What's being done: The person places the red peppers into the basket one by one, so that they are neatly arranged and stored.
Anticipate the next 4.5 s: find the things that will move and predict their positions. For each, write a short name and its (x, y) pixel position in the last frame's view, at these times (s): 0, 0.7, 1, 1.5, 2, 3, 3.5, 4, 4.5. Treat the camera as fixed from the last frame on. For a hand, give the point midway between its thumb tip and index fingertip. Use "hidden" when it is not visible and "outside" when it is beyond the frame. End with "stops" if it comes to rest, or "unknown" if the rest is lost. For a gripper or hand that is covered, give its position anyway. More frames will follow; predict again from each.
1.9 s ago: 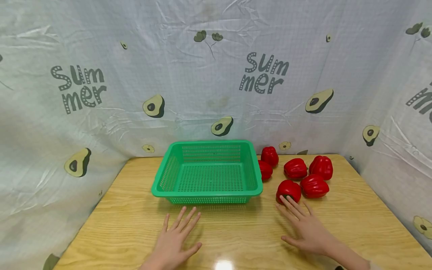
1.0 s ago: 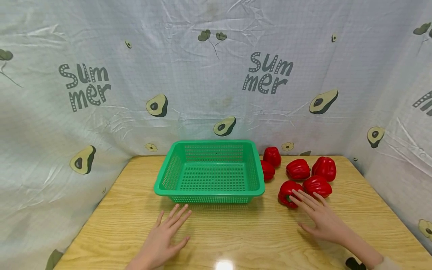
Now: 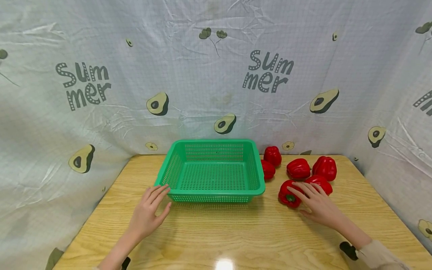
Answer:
red bell pepper: (290, 194) (290, 194) (290, 194) (290, 194) (290, 195) (289, 193) (288, 182) (278, 173) (265, 165)
left hand: (168, 195) (166, 181) stops
right hand: (288, 201) (284, 200) (284, 199) (284, 199) (284, 199) (282, 196) (280, 184) (268, 173) (256, 166)

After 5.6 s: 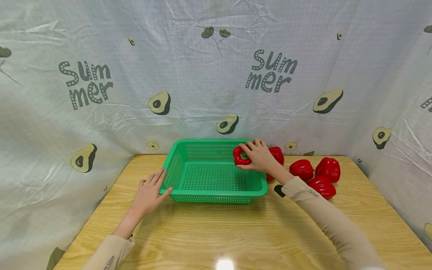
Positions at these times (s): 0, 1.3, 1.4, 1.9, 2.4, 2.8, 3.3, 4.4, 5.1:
right hand: (236, 156) (235, 158) (235, 158) (237, 157) (239, 156) (246, 156) (263, 160) (261, 170) (263, 172)

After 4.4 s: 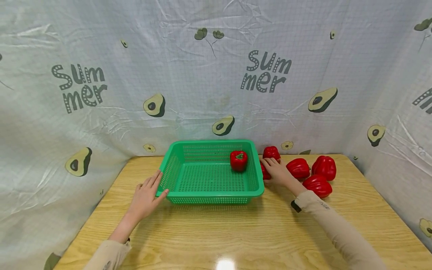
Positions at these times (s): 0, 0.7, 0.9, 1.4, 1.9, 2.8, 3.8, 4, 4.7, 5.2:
red bell pepper: (267, 171) (268, 174) (270, 175) (273, 175) (275, 173) (273, 167) (258, 161) (253, 162) (243, 167) (242, 169)
right hand: (258, 170) (260, 172) (263, 174) (269, 174) (267, 173) (265, 167) (248, 162) (243, 162) (236, 168) (232, 171)

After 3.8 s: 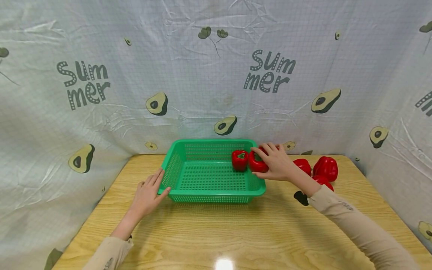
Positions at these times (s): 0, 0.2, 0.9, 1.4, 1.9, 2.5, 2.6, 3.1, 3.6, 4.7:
red bell pepper: (260, 161) (255, 162) (245, 166) (244, 169) (243, 170) (242, 172) stops
right hand: (249, 161) (245, 162) (237, 167) (234, 170) (233, 171) (233, 174) (233, 174) (233, 172) (235, 172) (243, 170)

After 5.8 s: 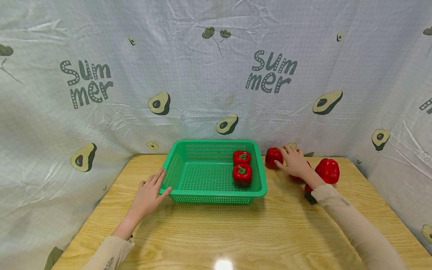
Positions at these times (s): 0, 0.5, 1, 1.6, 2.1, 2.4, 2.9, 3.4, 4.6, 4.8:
red bell pepper: (274, 157) (274, 157) (274, 157) (273, 159) (274, 159) (275, 159) (277, 159) (280, 157) (256, 151) (249, 149)
right hand: (272, 155) (268, 151) (263, 152) (265, 159) (268, 160) (270, 162) (268, 159) (273, 158) (250, 149) (242, 147)

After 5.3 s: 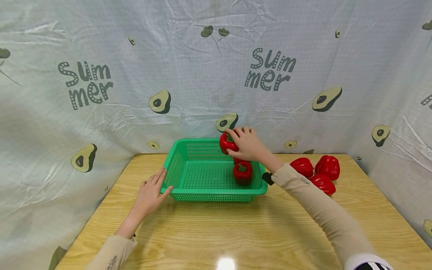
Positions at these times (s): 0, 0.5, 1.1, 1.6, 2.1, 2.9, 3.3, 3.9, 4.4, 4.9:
red bell pepper: (229, 143) (221, 146) (224, 152) (223, 156) stops
right hand: (223, 140) (213, 144) (216, 152) (216, 156) (217, 157) (217, 153) (219, 151) (241, 157) (277, 163) (296, 164)

